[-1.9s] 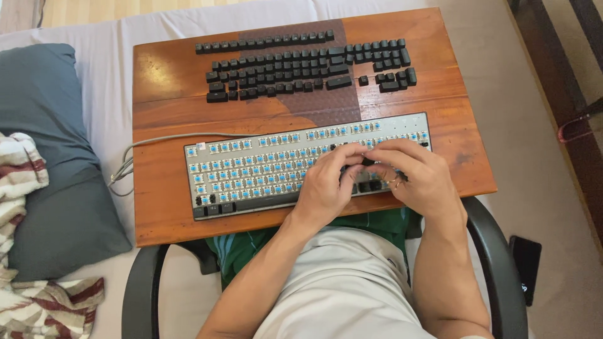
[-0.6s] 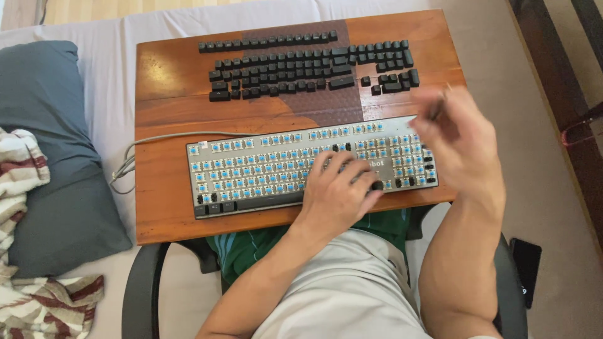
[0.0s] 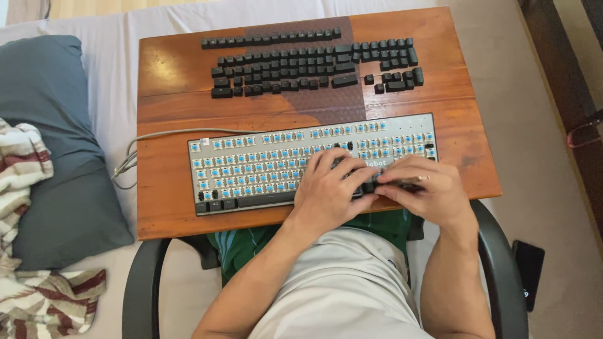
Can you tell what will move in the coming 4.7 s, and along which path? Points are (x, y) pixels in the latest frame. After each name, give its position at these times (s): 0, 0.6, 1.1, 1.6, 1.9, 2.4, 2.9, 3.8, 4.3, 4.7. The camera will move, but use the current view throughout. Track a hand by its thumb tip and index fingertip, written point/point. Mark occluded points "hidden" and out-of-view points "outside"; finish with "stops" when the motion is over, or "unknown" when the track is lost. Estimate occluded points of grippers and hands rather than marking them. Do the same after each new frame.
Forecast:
slim metal prying tool: (403, 182) (394, 187) (403, 187) (406, 186) (420, 188) (390, 174) (377, 82) (420, 110) (387, 181) (373, 189)
small black keycap: (368, 187) (368, 187) (366, 180) (366, 180) (363, 169) (366, 161) (372, 92) stops
left hand: (374, 192)/(372, 173) (371, 193)/(373, 174) (378, 183)/(375, 166) (375, 186)/(375, 174) (366, 176)/(367, 159) (356, 168)/(366, 139) (374, 191)/(374, 186) (367, 191)/(363, 181) (366, 190)/(362, 175) (364, 193)/(366, 172)
right hand: (378, 188)/(382, 181) (387, 183)/(381, 182) (386, 178)/(380, 179) (381, 175)/(375, 176) (398, 164)/(394, 181) (378, 159)/(370, 152) (377, 97)/(380, 91) (406, 123)/(398, 123) (364, 187)/(369, 181) (368, 188)/(365, 180)

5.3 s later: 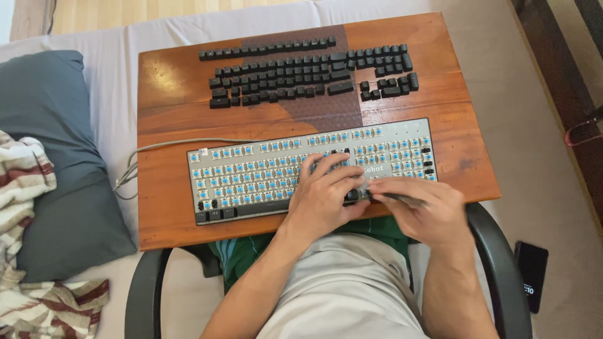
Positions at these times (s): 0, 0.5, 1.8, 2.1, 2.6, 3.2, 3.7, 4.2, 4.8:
slim metal prying tool: (400, 198) (382, 189) (382, 150) (366, 85) (364, 83) (365, 199) (363, 187) (375, 184) (371, 159)
small black keycap: (353, 195) (347, 185) (357, 149) (361, 99) (359, 96) stops
small black keycap: (353, 195) (353, 195) (353, 195) (353, 195) (353, 195) (353, 195) (351, 194) (347, 181) (343, 156)
left hand: (366, 199)/(361, 183) (366, 187)/(359, 172) (344, 174)/(346, 140) (348, 176)/(353, 145) (364, 185)/(366, 184) (352, 198)/(348, 187) (350, 196)/(350, 186) (341, 184)/(348, 171) (346, 191)/(338, 166)
right hand: (377, 192)/(372, 193) (362, 175)/(358, 179) (364, 150)/(360, 140) (363, 104)/(376, 103) (366, 99)/(362, 91) (361, 208)/(359, 193) (358, 198)/(362, 187) (363, 184)/(351, 171) (353, 162)/(349, 154)

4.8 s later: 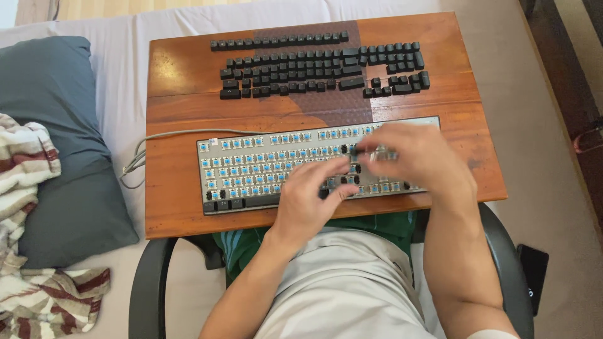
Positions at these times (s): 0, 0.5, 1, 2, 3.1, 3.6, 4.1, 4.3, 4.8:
slim metal prying tool: (382, 155) (358, 92) (365, 73) (366, 199) (377, 189) (375, 185) (379, 181) (381, 185) (390, 191)
small black keycap: (355, 151) (357, 98) (358, 97) stops
small black keycap: (348, 191) (348, 191) (348, 191) (348, 191) (340, 187) (336, 184) (334, 178) (332, 177) (329, 172)
left hand: (357, 186)/(349, 161) (356, 193)/(351, 187) (355, 193)/(347, 186) (341, 198)/(339, 180) (352, 201)/(344, 177) (349, 192)/(345, 176) (343, 184)/(337, 172) (341, 182)/(335, 172) (332, 179)/(333, 161)
right hand: (364, 157)/(360, 149) (361, 97)/(363, 92) (357, 92)/(361, 69) (350, 195)/(354, 190) (348, 182)/(349, 181) (344, 184)/(345, 181) (342, 178)/(341, 175) (336, 181)/(338, 176) (352, 169)/(345, 173)

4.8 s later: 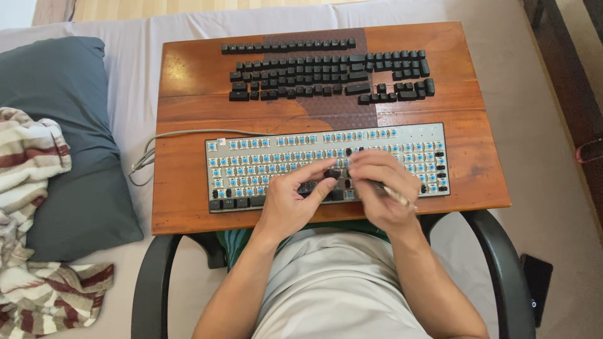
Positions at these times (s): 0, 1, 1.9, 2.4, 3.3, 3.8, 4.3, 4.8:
slim metal prying tool: (392, 194) (349, 99) (369, 171) (346, 197) (353, 201) (371, 201) (374, 200) (354, 166)
small black keycap: (333, 173) (347, 104) (348, 98) stops
small black keycap: (336, 195) (336, 195) (336, 195) (332, 194) (324, 191) (323, 189) (319, 183) (328, 151)
left hand: (336, 180)/(337, 163) (324, 179)/(333, 158) (333, 202)/(329, 178) (334, 203)/(333, 180) (339, 193)/(331, 183) (334, 195)/(329, 181) (324, 190)/(321, 171) (319, 185)/(317, 163)
right hand: (355, 171)/(348, 175) (350, 107)/(355, 98) (351, 183)/(359, 173) (330, 194)/(331, 189) (329, 191)/(332, 190) (332, 193)/(334, 192) (359, 176)/(352, 193) (332, 158)/(329, 152)

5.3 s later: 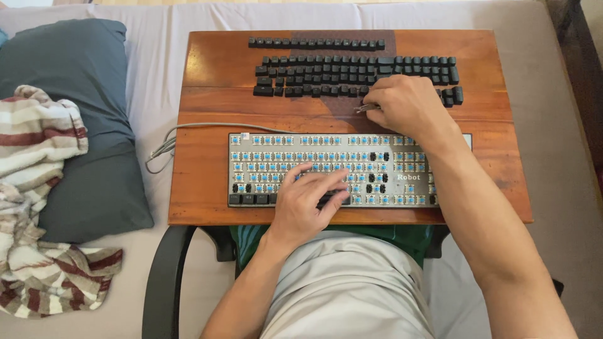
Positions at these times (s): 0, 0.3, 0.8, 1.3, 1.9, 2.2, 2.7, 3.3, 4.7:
slim metal prying tool: (367, 107) (380, 94) (378, 170) (335, 205) (356, 200) (381, 201) (394, 198) (409, 216) (370, 110)
small black keycap: (362, 119) (366, 101) stops
small black keycap: (345, 200) (345, 200) (345, 200) (345, 200) (345, 200) (345, 200) (348, 192) (335, 178) hidden
left hand: (347, 194)/(347, 172) (360, 211)/(357, 193) (341, 207)/(336, 188) (339, 200)/(336, 187) (337, 203)/(338, 187) (346, 210)/(340, 184) (356, 197)/(352, 186) (339, 185)/(335, 165) (284, 204)/(280, 192)
right hand: (365, 109)/(372, 103) (374, 99)/(370, 88) (368, 182)/(359, 176) (341, 203)/(329, 196) (345, 197)/(342, 194) (353, 194)/(352, 194) (360, 191)/(360, 190) (377, 183)/(372, 198) (360, 115)/(359, 106)

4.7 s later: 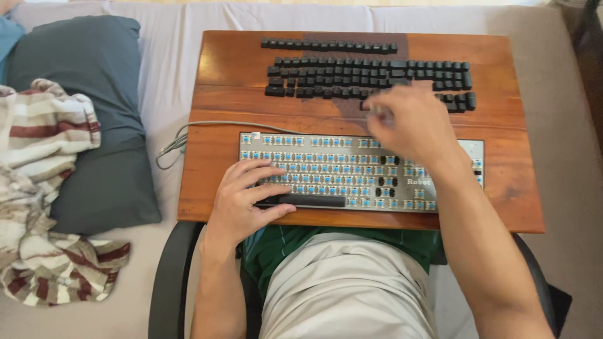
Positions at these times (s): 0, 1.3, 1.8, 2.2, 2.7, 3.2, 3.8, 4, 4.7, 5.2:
slim metal prying tool: (382, 112) (332, 211) (350, 189) (358, 167) (349, 105) (346, 102) (360, 73) (348, 112) (300, 165) (270, 197)
long black spacebar keycap: (311, 201) (306, 199) (313, 191) (321, 169) (323, 113) (325, 107) (320, 105) stops
left hand: (292, 204)/(289, 192) (288, 201)/(281, 194) (283, 191)/(296, 176) (293, 178)/(300, 168) (304, 118)/(303, 110) (303, 112)/(304, 102) (300, 95)/(299, 91) (258, 123)/(265, 118) (275, 215)/(263, 183) (274, 203)/(263, 188)
right hand: (371, 117)/(370, 108) (337, 207)/(341, 195) (340, 195)/(346, 183) (345, 175)/(351, 168) (351, 118)/(350, 103) (349, 114)/(349, 102) (353, 94)/(354, 64) (348, 127)/(331, 102) (252, 205)/(245, 201) (262, 199)/(255, 197)

